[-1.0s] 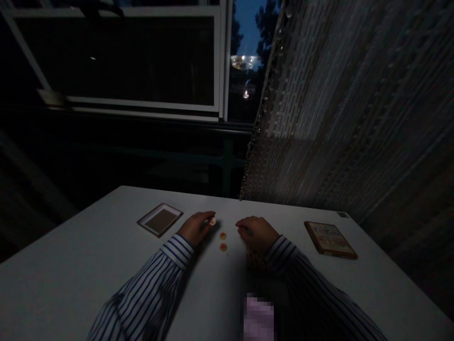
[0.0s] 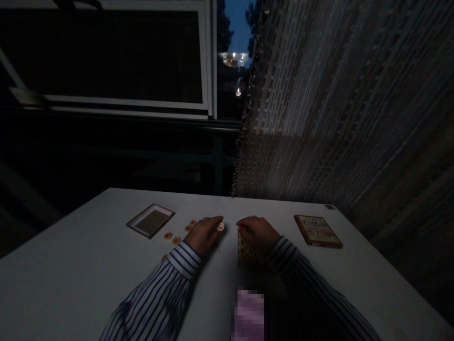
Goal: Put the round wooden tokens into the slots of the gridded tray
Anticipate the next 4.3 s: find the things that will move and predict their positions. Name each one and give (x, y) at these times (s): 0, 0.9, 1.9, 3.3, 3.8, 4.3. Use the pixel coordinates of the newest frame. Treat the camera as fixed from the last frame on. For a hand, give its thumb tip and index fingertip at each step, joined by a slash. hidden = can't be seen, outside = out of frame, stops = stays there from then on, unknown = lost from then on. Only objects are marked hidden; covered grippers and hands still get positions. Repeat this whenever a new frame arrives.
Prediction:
round wooden token: (221, 226) (233, 233) (236, 237) stops
left hand: (218, 230)/(223, 219) (232, 236)/(235, 225) (236, 241)/(237, 229) (235, 239)/(235, 236) (236, 238)/(233, 235) (234, 237)/(230, 234)
right hand: (241, 229)/(235, 225) (244, 234)/(240, 231) (244, 236)/(241, 233) stops

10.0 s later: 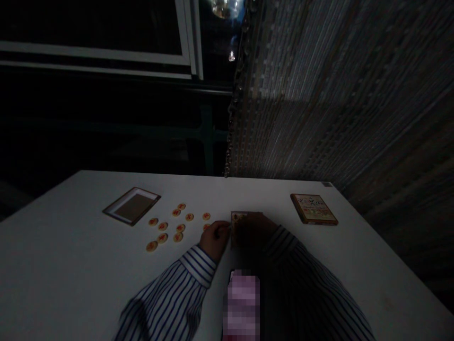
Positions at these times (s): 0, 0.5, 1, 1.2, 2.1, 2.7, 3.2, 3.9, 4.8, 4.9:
left hand: (228, 229)/(230, 226) (228, 229)/(230, 226) (228, 230)/(230, 227) (230, 231)/(232, 228) (226, 243)/(230, 241) (186, 233)/(189, 229) (180, 237)/(177, 229) (182, 240)/(177, 234) (187, 237)/(185, 229) (188, 238)/(185, 228)
right hand: (239, 236)/(242, 234) (247, 220)/(244, 214) (252, 210)/(247, 206) (253, 209)/(247, 205) (248, 213)/(243, 209) (224, 218)/(222, 216) (197, 235)/(197, 235) (198, 240)/(196, 239) (200, 236)/(200, 236) (201, 236)/(201, 235)

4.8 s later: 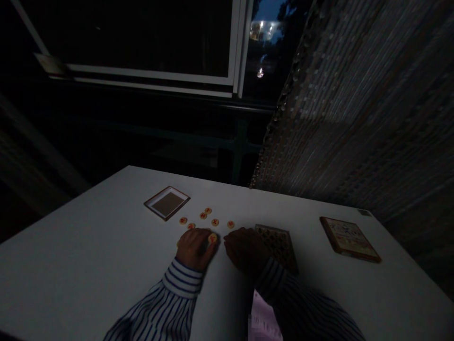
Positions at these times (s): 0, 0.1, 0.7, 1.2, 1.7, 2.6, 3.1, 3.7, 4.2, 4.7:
round wooden token: (212, 238) (213, 238) (223, 233) (239, 231) (243, 236) stops
left hand: (214, 242)/(213, 233) (215, 243)/(213, 233) (225, 236)/(223, 230) (242, 234)/(240, 227) (244, 241)/(242, 233) (242, 238)/(241, 232) (243, 236)/(241, 233) (240, 236)/(240, 233) (241, 237)/(239, 231) (245, 241)/(240, 230)
right hand: (228, 244)/(226, 243) (228, 243)/(228, 243) (239, 235)/(235, 233) (251, 232)/(246, 231) (250, 235)/(246, 231) (250, 235)/(244, 234) stops

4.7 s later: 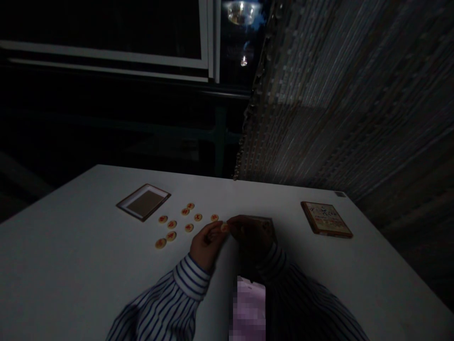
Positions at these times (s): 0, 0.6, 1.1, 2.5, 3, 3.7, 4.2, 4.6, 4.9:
left hand: (226, 233)/(223, 223) (225, 231)/(222, 225) (225, 230)/(223, 224) (221, 229)/(221, 224) (225, 231)/(225, 226) (236, 244)/(237, 237) (239, 248)/(239, 239) stops
right hand: (230, 227)/(226, 227) (228, 228)/(226, 227) (230, 226)/(227, 225) (227, 230)/(222, 226) (229, 233)/(227, 225) (257, 236)/(257, 229) (255, 240)/(256, 235) (254, 238)/(256, 237) (254, 238)/(256, 238)

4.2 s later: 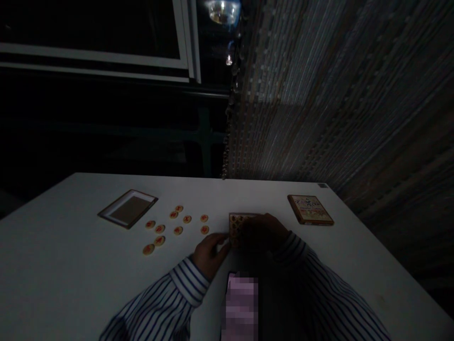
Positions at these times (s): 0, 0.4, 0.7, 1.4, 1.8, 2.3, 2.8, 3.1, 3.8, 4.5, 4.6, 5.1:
left hand: (228, 245)/(229, 236) (228, 246)/(229, 237) (228, 245)/(230, 238) (228, 246)/(230, 238) (229, 246)/(231, 239) (228, 246)/(230, 239) (228, 246)/(231, 239) (228, 247)/(230, 240) (227, 246)/(229, 239) (216, 246)/(219, 245) (209, 247)/(212, 246) (157, 245)/(160, 241)
right hand: (244, 236)/(245, 230) (243, 234)/(245, 233) (243, 234)/(245, 234) (244, 235)/(245, 232) (244, 236)/(245, 234) (243, 239)/(246, 235) (244, 239)/(247, 235) (245, 238)/(247, 235) (253, 216)/(249, 213) (239, 221)/(236, 222) (233, 224)/(233, 225) (203, 238)/(202, 237)

